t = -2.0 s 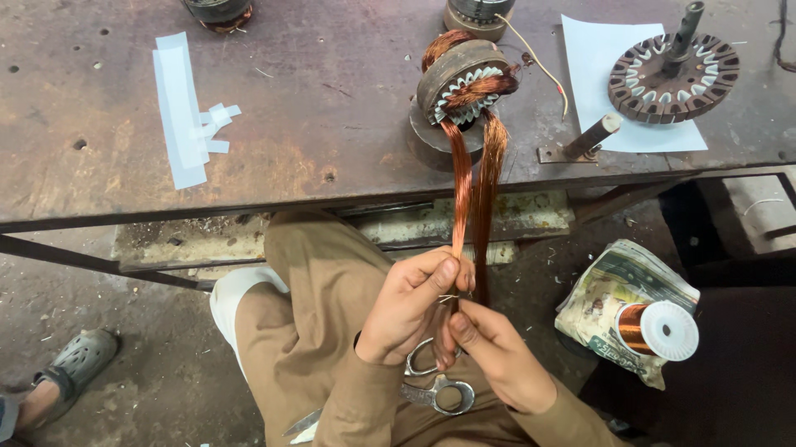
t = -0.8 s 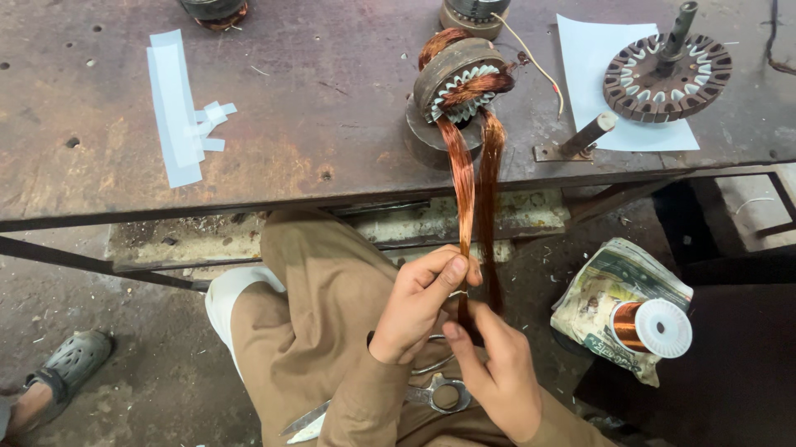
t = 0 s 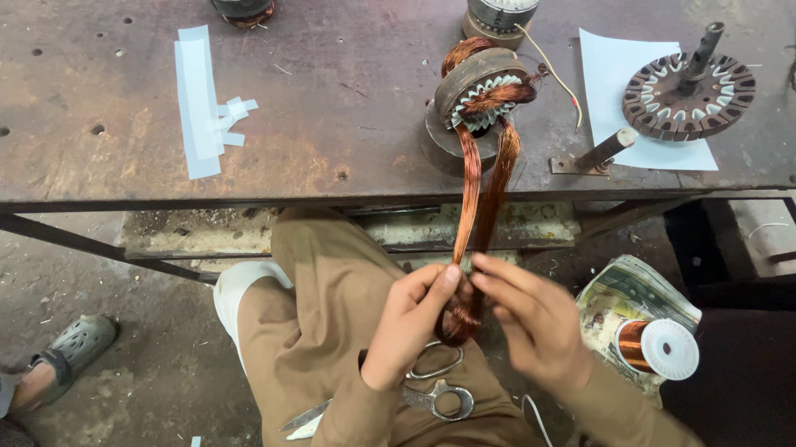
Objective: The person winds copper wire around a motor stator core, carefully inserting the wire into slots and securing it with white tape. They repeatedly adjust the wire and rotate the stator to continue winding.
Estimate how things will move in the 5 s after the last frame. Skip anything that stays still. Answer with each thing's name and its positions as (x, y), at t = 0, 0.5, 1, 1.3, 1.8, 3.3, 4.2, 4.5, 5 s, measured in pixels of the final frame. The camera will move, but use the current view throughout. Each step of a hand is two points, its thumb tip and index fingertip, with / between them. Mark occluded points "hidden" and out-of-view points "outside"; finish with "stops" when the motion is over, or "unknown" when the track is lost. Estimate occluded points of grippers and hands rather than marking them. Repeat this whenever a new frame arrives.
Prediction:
stator core with copper windings and white slot liners: (483, 89) (483, 89) (483, 89) (483, 89) (483, 89) (483, 89) (483, 89) (483, 89) (500, 105)
long tied coil of copper wire: (475, 236) (477, 217) (478, 224) (475, 219) (481, 218) (476, 265) (466, 259) (479, 259) (503, 240)
left hand: (454, 273)/(467, 292) (443, 292)/(450, 305) (445, 321)/(463, 336) (440, 303)/(429, 290) (446, 313)/(437, 304) (472, 394)/(483, 365) (433, 324)/(449, 285) (451, 311)/(468, 269) (516, 205)/(528, 163)
right hand: (488, 305)/(477, 277) (458, 268)/(451, 268) (463, 265)/(453, 264) (472, 258)/(460, 259) (475, 247)/(462, 251) (476, 208)/(466, 188) (477, 201)/(470, 183) (482, 194)/(487, 181) (526, 174)/(532, 150)

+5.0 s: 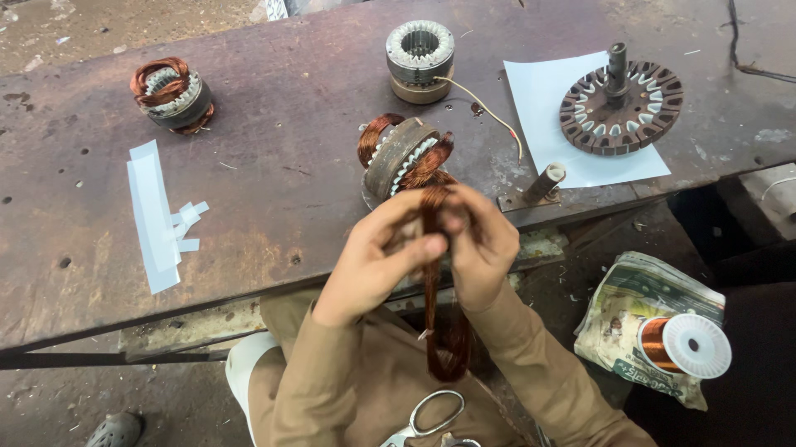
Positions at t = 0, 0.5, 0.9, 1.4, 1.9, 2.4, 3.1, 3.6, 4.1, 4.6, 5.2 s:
stator core with copper windings and white slot liners: (403, 158) (401, 154) (401, 153) (403, 159) (404, 162) (408, 145) (390, 152) stops
long tied coil of copper wire: (440, 279) (465, 268) (463, 256) (464, 248) (464, 251) (465, 231) (413, 242) (415, 239) (408, 238) (408, 238) (416, 242)
left hand: (440, 246)/(445, 203) (431, 186)/(431, 215) (408, 186)/(420, 221) (375, 166)/(404, 137) (389, 166)/(412, 152) (381, 153)/(397, 117) (382, 143)/(388, 123) stops
right hand: (453, 210)/(451, 187) (455, 204)/(456, 182) (435, 193)/(425, 194) (432, 182)/(431, 190) (433, 184)/(432, 196) (442, 170)/(443, 162) (421, 177)/(429, 163) (417, 174)/(427, 161) (428, 191)/(434, 155) (416, 165)/(423, 149) (424, 166)/(428, 151)

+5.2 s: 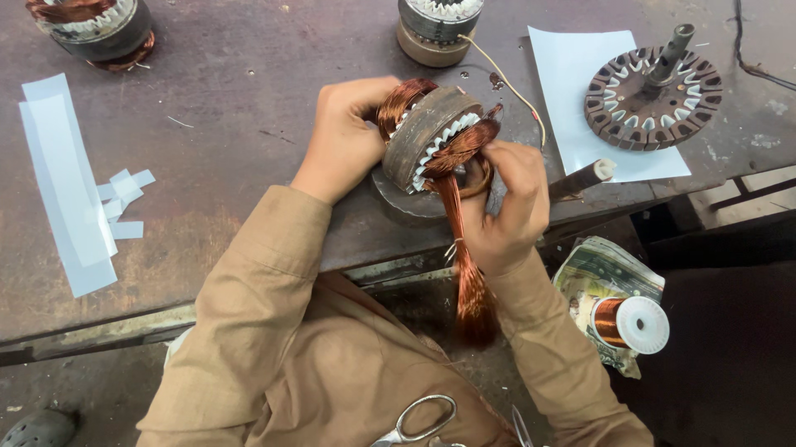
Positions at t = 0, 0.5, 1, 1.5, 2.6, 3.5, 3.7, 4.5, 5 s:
left hand: (415, 125)/(419, 102) (411, 125)/(411, 113) (401, 126)/(401, 106) (405, 124)/(413, 94) (401, 122)/(405, 98) (395, 130)/(403, 101) (404, 128)/(408, 102) (398, 138)/(403, 118) (395, 136)/(406, 106)
right hand: (473, 162)/(496, 148) (477, 164)/(497, 150) (472, 170)/(498, 152) (477, 174)/(490, 154) (469, 160)/(494, 141) (472, 157)/(480, 140) (470, 164)/(477, 145) (471, 158)/(483, 139) (466, 174)/(486, 148)

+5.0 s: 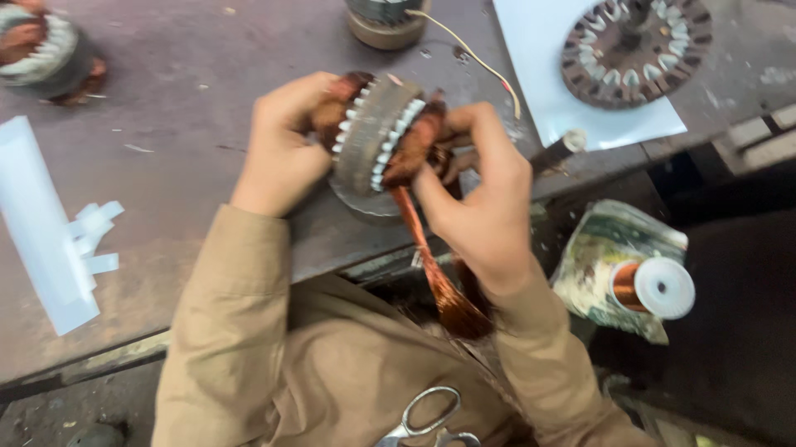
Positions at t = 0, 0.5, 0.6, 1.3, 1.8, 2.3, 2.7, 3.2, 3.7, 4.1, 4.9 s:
stator core with copper windings and white slot liners: (379, 133) (364, 118) (362, 106) (412, 122) (407, 143) (392, 140) (390, 140) (394, 141) (390, 144) stops
long tied coil of copper wire: (432, 267) (420, 221) (407, 206) (461, 172) (461, 271) (438, 271) (448, 270) (465, 255) (454, 267) (463, 277) (477, 281)
left hand: (352, 130)/(356, 96) (329, 117)/(335, 71) (319, 111)/(326, 59) (380, 123)/(383, 69) (374, 139)/(387, 95) (371, 143)/(381, 97) (362, 142)/(375, 97) (349, 133)/(362, 103) (359, 145)/(366, 107) (359, 154)/(374, 114) (385, 148)/(394, 111)
right hand: (425, 162)/(440, 131) (407, 150)/(383, 68) (408, 120)/(389, 44) (457, 103)/(453, 56) (441, 188)/(471, 149) (433, 178)/(456, 141) (440, 172)/(456, 135) (442, 164)/(455, 131) (434, 159)/(447, 130) (435, 170)/(456, 136) (428, 176)/(453, 146)

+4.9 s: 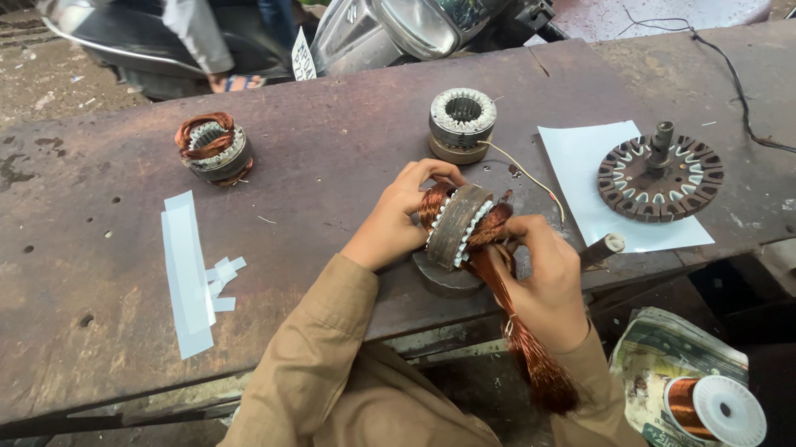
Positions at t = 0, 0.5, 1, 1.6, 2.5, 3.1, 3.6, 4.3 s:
long tied coil of copper wire: (522, 335) (520, 329) (508, 331) (510, 326) (539, 292) (531, 290) (530, 272) (518, 316)
left hand: (454, 226)/(464, 200) (444, 221)/(457, 198) (448, 226)/(459, 202) (448, 221)/(458, 198) (437, 224)/(450, 201) (433, 221)/(451, 209) (441, 229)/(453, 216) (444, 215)/(415, 212)
right hand: (486, 248)/(507, 227) (500, 253)/(513, 231) (476, 289)/(481, 257) (536, 328)/(499, 293) (551, 295)/(542, 306) (542, 304)/(536, 301) (542, 278)/(540, 278) (569, 234)/(545, 223)

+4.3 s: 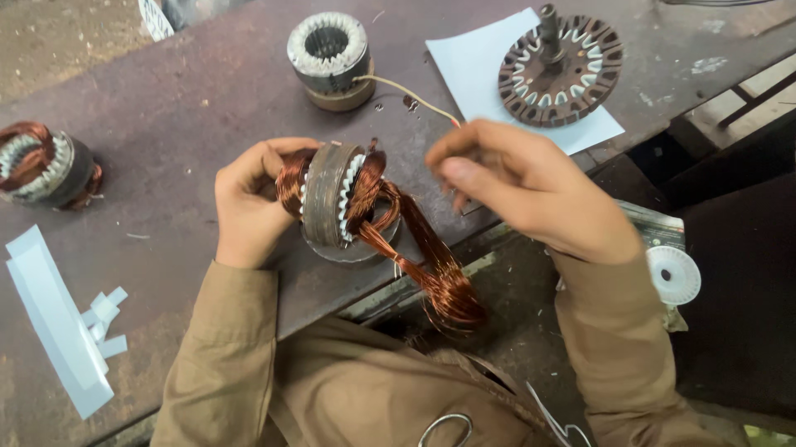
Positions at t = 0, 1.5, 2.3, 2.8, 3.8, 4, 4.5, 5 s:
long tied coil of copper wire: (429, 273) (420, 294) (425, 297) (423, 293) (418, 280) (420, 284) (420, 288) (421, 295)
left hand: (321, 183)/(288, 189) (313, 191)/(308, 170) (316, 201)/(314, 168) (326, 194)/(324, 173) (313, 183)/(312, 163) (315, 186)/(310, 164) stops
right hand: (436, 181)/(416, 172) (388, 209)/(385, 193) (390, 213)/(387, 200) (385, 208)/(385, 194) (392, 198)/(386, 175) (393, 203)/(385, 178) (391, 204)/(383, 180) (393, 209)/(388, 191)

